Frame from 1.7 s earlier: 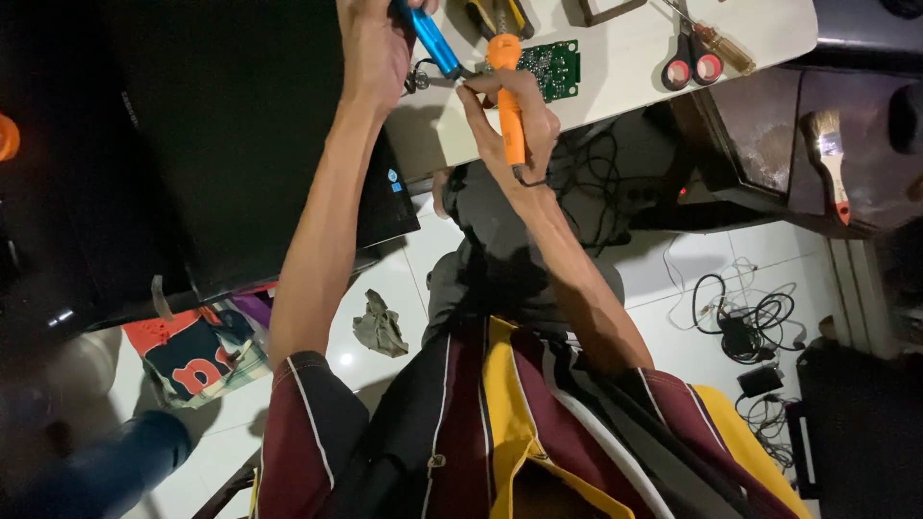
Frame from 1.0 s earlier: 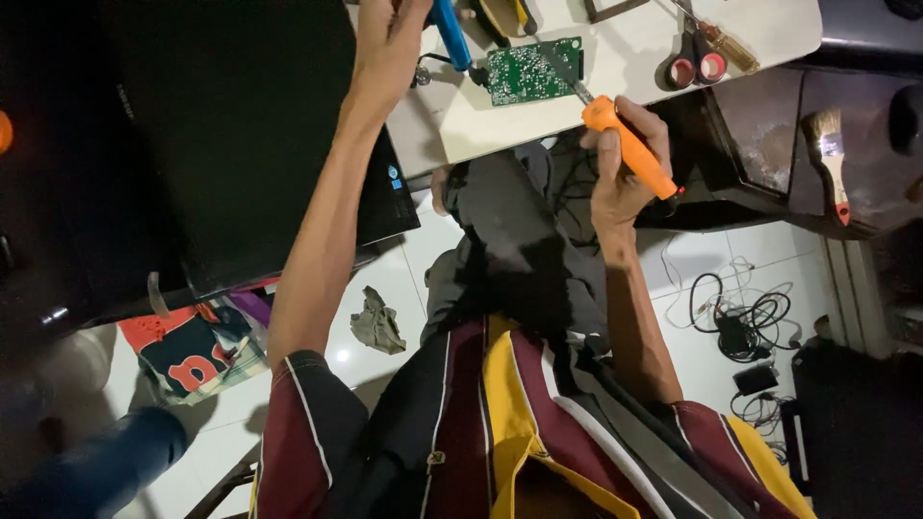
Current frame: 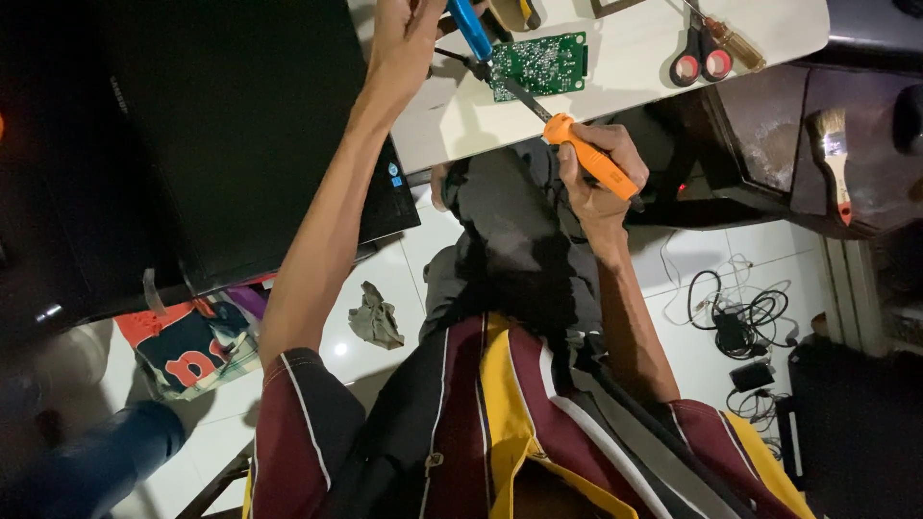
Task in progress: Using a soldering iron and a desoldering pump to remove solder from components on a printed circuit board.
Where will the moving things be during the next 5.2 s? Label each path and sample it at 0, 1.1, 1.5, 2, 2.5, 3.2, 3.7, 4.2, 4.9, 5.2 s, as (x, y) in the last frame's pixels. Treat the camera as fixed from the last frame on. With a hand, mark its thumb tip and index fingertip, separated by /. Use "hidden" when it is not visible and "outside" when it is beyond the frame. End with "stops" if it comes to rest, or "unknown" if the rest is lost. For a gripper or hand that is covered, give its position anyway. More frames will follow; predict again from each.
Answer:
orange soldering iron: (571, 140) (566, 142) (561, 146) (560, 147) (558, 149) (557, 150) (555, 148) (558, 147) stops
blue desoldering pump: (466, 22) (467, 22) (467, 21) (467, 22) (466, 23) (464, 23) (465, 23) (443, 35) (442, 64) (438, 62)
left hand: (445, 2)/outside (448, 2)/outside (448, 3)/outside outside outside outside outside/(457, 13) outside/(453, 2) (463, 4)/outside (457, 4)/(476, 3)
right hand: (564, 144)/(576, 129) (557, 146)/(570, 134) (549, 150)/(567, 139) (550, 150)/(566, 140) (548, 151)/(564, 142) (547, 152)/(563, 145) (545, 150)/(562, 141) (550, 151)/(566, 139) (549, 151)/(566, 142) (551, 157)/(566, 148)

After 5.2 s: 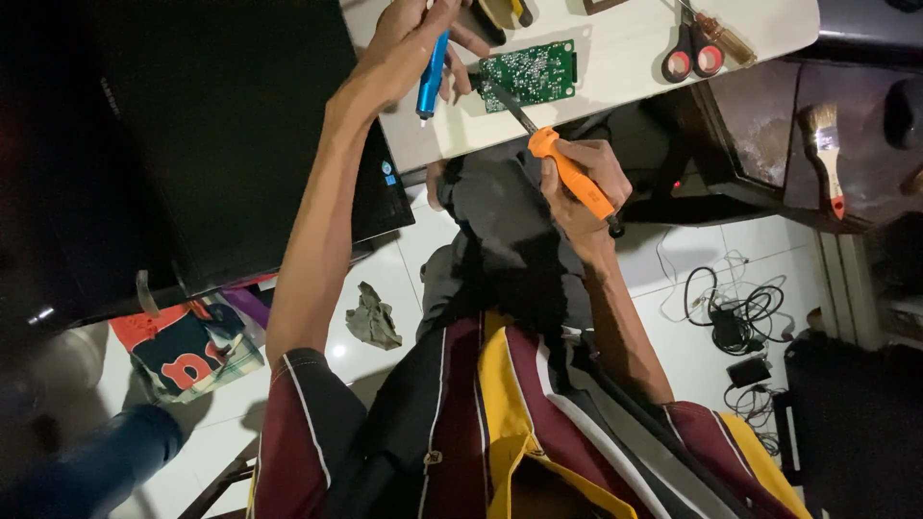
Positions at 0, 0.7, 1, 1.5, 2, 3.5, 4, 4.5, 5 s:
blue desoldering pump: (434, 63) (429, 61) (429, 62) (431, 63) (430, 63) (458, 35) stops
left hand: (451, 5)/(471, 4) (445, 6)/(465, 1) (446, 5)/outside (446, 5)/outside (448, 3)/(470, 2) (445, 9)/(453, 0) (450, 10)/outside (451, 12)/outside (453, 17)/outside

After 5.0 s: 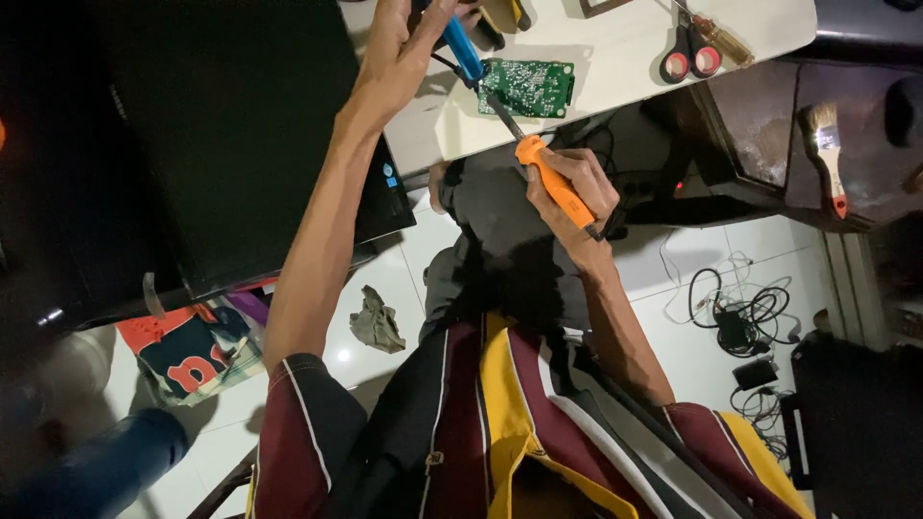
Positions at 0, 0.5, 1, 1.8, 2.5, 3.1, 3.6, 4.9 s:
orange soldering iron: (539, 161) (540, 161) (542, 161) (548, 162) (587, 109) (562, 65) (572, 59) (568, 76)
blue desoldering pump: (457, 37) (457, 37) (457, 37) (452, 38) (429, 34) (433, 35) (431, 26) (467, 41)
left hand: (448, 19)/outside (450, 19)/outside (456, 17)/(463, 4) (453, 13)/outside (457, 69)/(443, 53) (458, 68)/(448, 56) (465, 59)/(458, 46) (484, 73)/(487, 58)
right hand: (534, 165)/(548, 158) (533, 166)/(548, 157) (535, 165)/(547, 156) (542, 163)/(557, 159) (551, 126)/(561, 113) (512, 125)/(538, 83) (517, 116)/(553, 74) (517, 120)/(547, 94)

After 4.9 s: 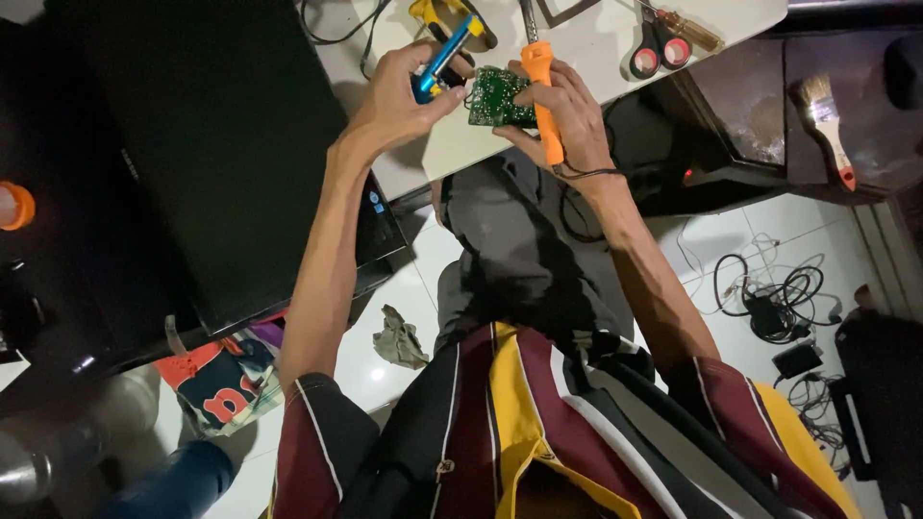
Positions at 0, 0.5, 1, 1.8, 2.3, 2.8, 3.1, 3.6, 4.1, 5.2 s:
orange soldering iron: (541, 82) (529, 72) (589, 106) (606, 138) (588, 146) (568, 156) (561, 160) (556, 167) (550, 164) (548, 162)
blue desoldering pump: (440, 63) (450, 78) (436, 58) (370, 47) (365, 52) (375, 64) (391, 59) (419, 63) (433, 61) (431, 57)
left hand: (460, 90)/(461, 76) (454, 104)/(447, 96) (456, 85)/(452, 71) (326, 8)/(370, 83) (319, 17)/(377, 43) (320, 17)/(361, 44) (357, 11)/(379, 14) (390, 29)/(411, 23) (408, 33)/(412, 1) (405, 31)/outside
right hand: (498, 130)/(522, 102) (507, 119)/(515, 90) (573, 131)/(587, 86) (593, 160)/(599, 126) (580, 169)/(578, 137) (568, 165)/(573, 144) (563, 172)/(564, 148) (557, 176)/(564, 160) (549, 174)/(557, 159) (545, 169)/(557, 155)

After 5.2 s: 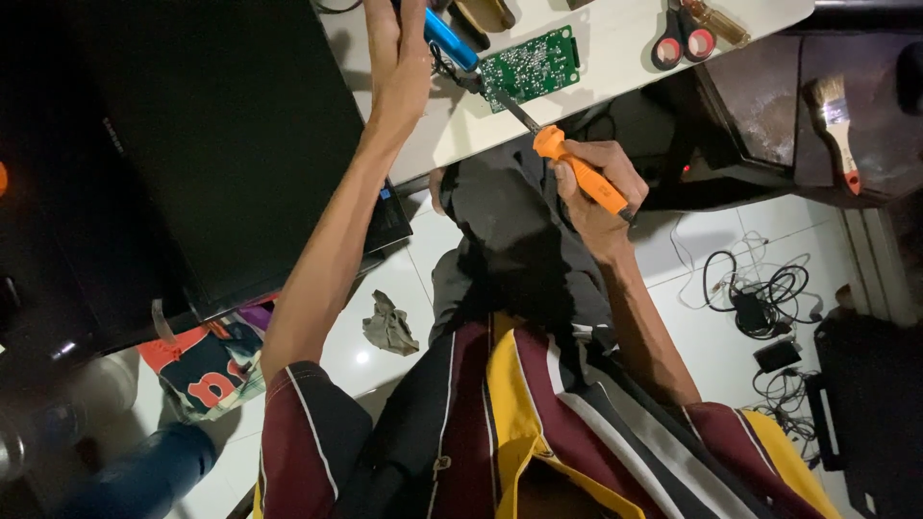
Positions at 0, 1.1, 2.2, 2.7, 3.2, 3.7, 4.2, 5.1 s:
left hand: (418, 2)/outside (424, 9)/outside (429, 9)/outside (435, 14)/outside (443, 17)/outside (445, 12)/outside (444, 17)/outside (428, 15)/outside

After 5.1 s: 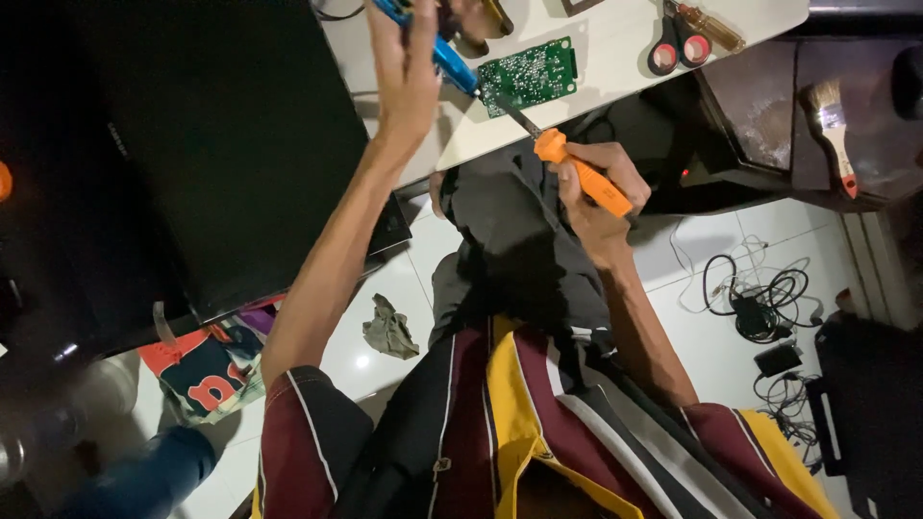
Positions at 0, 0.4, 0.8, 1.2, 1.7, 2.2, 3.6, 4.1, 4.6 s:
orange soldering iron: (564, 156) (597, 152) (586, 155) (579, 155) (571, 155) (562, 152) (557, 151) (553, 150) (548, 152)
blue desoldering pump: (438, 49) (367, 49) (363, 56) (365, 54) (408, 49) (423, 70) (444, 41) (450, 41) (453, 41)
left hand: (429, 20)/outside (296, 10)/(374, 59) (278, 12)/(371, 47) (282, 5)/(344, 50) outside/(394, 11) (418, 4)/(434, 33) (432, 17)/(440, 31) (441, 24)/(447, 6) (442, 22)/outside
right hand: (564, 160)/(575, 149) (601, 160)/(608, 147) (590, 161)/(597, 149) (582, 160)/(591, 149) (574, 162)/(583, 149) (561, 157)/(572, 148) (554, 157)/(564, 145) (548, 157)/(564, 145) (544, 161)/(556, 145)

